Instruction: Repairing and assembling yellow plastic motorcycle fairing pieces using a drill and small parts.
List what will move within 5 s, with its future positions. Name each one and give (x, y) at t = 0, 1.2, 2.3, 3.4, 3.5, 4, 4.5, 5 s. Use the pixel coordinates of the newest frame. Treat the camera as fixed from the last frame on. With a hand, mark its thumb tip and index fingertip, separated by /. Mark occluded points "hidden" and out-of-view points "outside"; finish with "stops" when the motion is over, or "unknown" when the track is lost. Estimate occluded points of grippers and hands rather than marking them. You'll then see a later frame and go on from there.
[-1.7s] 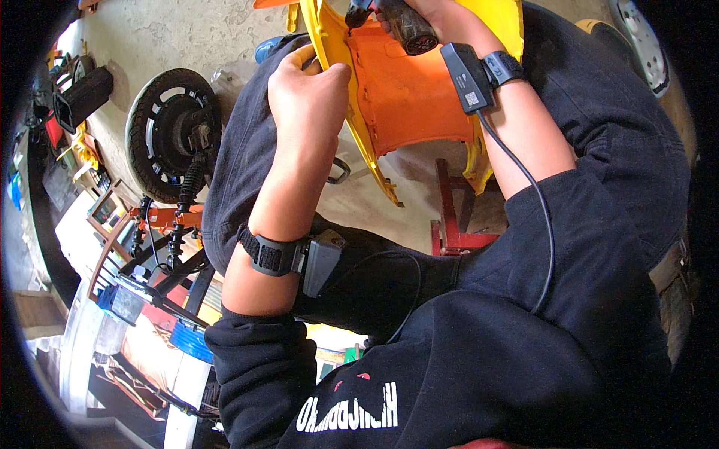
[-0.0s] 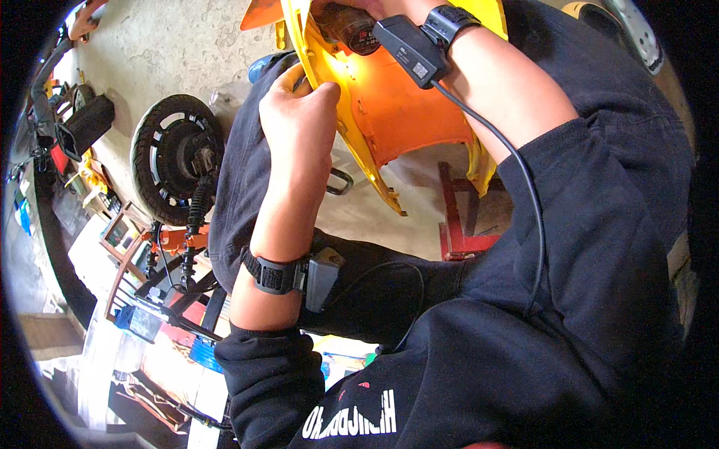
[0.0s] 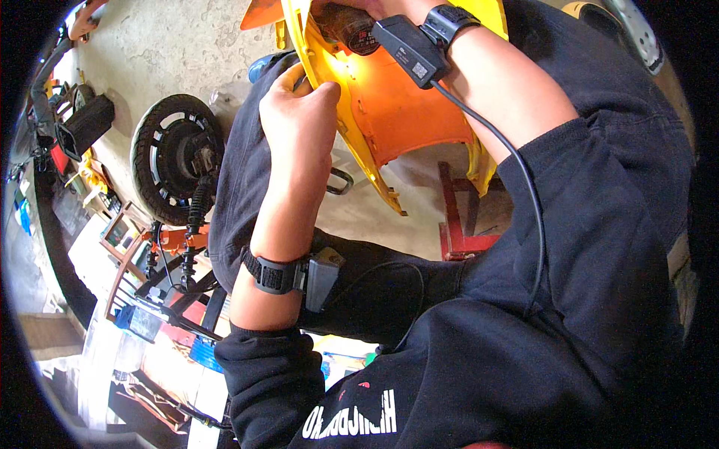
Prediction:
yellow and orange plastic fairing: (402, 99) (403, 98) (406, 100) (394, 103) (419, 96) (397, 96) (402, 99) (372, 102)
blue and black cordless drill: (351, 25) (344, 26) (346, 29) (338, 35) (363, 23) (343, 25) (347, 28) (325, 47)
left hand: (330, 85)/(323, 65) (332, 85)/(323, 65) (335, 85)/(323, 65) (325, 90)/(318, 71) (347, 78)/(339, 58) (333, 93)/(318, 74) (330, 80)/(307, 61) (300, 95)/(298, 76)
right hand: outside/(308, 1) (302, 11)/(316, 16) (308, 11)/(320, 14) (309, 14)/(313, 31) outside/(328, 10) (298, 15)/(312, 29) (321, 31)/(328, 42) (300, 45)/(299, 56)

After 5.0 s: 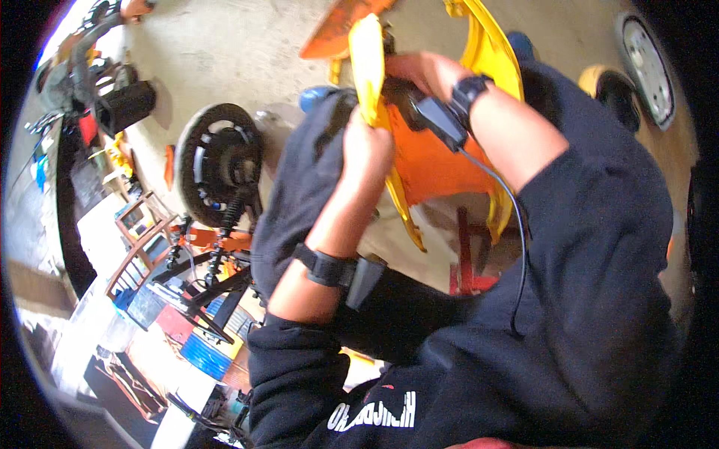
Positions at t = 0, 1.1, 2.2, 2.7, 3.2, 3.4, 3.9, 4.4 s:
yellow and orange plastic fairing: (435, 148) (468, 150) (471, 152) (473, 152) (446, 158) (465, 149) stops
blue and black cordless drill: (399, 88) (441, 93) (443, 90) (447, 95) (405, 97) (424, 82) stops
left hand: (376, 128)/(376, 110) (418, 116)/(409, 91) (422, 113)/(407, 93) (423, 113)/(408, 92) (389, 127)/(388, 104) (407, 124)/(414, 103) (409, 126)/(414, 100) (411, 127)/(414, 94)
right hand: (378, 80)/(374, 89) (417, 64)/(406, 69) (424, 63)/(413, 64) (433, 80)/(417, 72) (366, 74)/(362, 82) (395, 62)/(400, 67) stops

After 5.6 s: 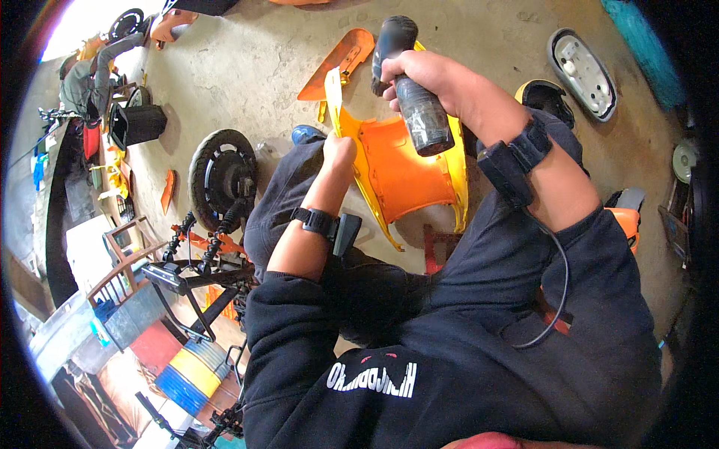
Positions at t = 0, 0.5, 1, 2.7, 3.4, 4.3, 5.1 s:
yellow and orange plastic fairing: (407, 164) (411, 163) (395, 167) (392, 125) (372, 127) (375, 131) (378, 130)
blue and black cordless drill: (409, 84) (449, 78) (420, 91) (481, 84) (461, 69) (462, 38) (455, 46)
left hand: (351, 137)/(357, 127) (331, 138)/(335, 133) (332, 162)/(335, 152) (329, 140)/(326, 138) (340, 155)/(340, 144) (346, 172)/(344, 159) (352, 167)/(353, 159)
right hand: (378, 76)/(380, 82) (396, 24)/(394, 38) (382, 26)/(382, 40) (389, 31)/(393, 40) outside/(419, 11) outside/(434, 4) (429, 0)/(425, 14)

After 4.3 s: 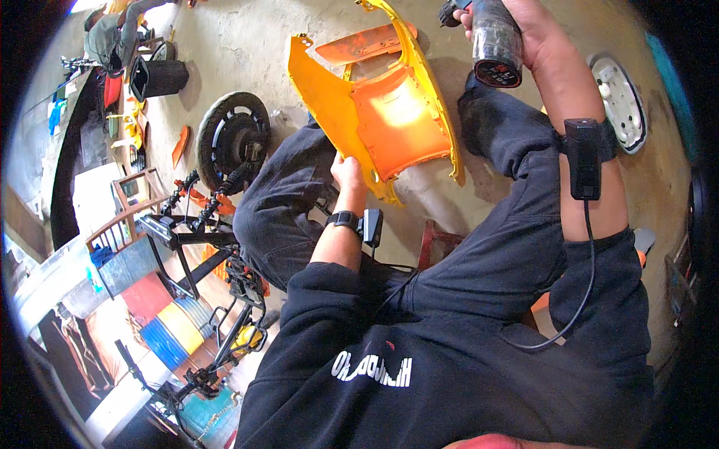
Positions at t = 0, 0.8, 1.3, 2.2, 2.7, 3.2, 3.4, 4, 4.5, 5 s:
blue and black cordless drill: (489, 31) (481, 39) (510, 72) (495, 73) (496, 74) (491, 70) (499, 69) (533, 17) (517, 69) (509, 67)
left hand: (355, 152)/(355, 140) (362, 149)/(365, 141) (354, 157)/(357, 154) (357, 161)/(357, 151) (363, 154)/(362, 144) (359, 162)/(361, 154) (363, 161)/(365, 155) (298, 103)/(301, 92) (327, 121)/(336, 104) (326, 119)/(332, 104)
right hand: outside outside/(452, 2) outside outside/(453, 5) outside/(439, 5) outside/(439, 6) outside/(443, 6) outside (524, 87)/(523, 52) (508, 79)/(512, 55)

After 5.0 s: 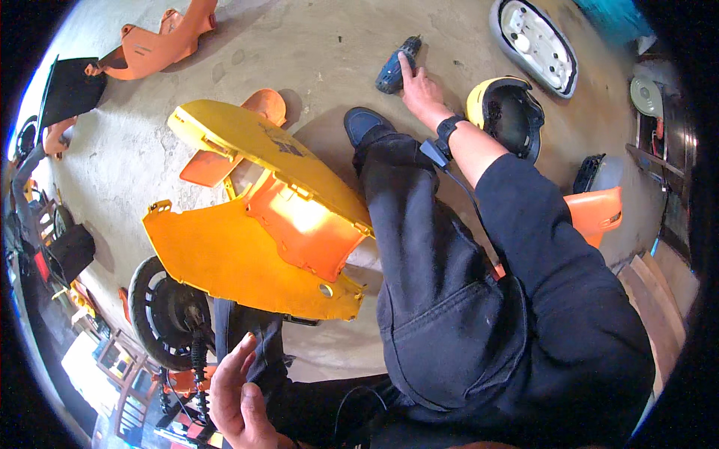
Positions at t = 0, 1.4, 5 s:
left hand: (253, 386)/(240, 349) (225, 341)/(219, 310) unknown
right hand: (408, 85)/(401, 53) (486, 113)/(497, 113) (484, 119)/(487, 112)

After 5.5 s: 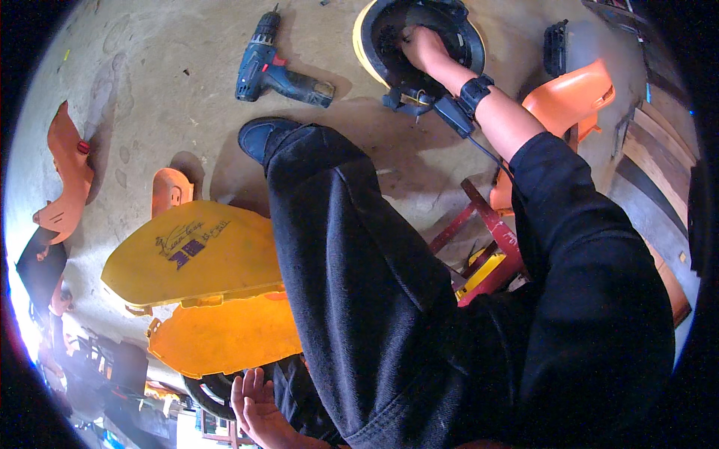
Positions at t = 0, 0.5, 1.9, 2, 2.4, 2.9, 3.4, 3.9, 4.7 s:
yellow and orange plastic fairing: (225, 294) (225, 294) (225, 294) (240, 298) (256, 297) (266, 300) stops
small dark screw: hidden (415, 30) (276, 245) (279, 250) (295, 261) (294, 268) (292, 264) (291, 262) (281, 259)
right hand: (401, 41)/(402, 36) (412, 30)/(411, 31) (274, 252)/(272, 242) (282, 255)/(280, 246) (292, 264)/(292, 259) (292, 273)/(294, 264) (295, 271)/(293, 265) (294, 263)/(290, 262) (282, 262)/(276, 257)

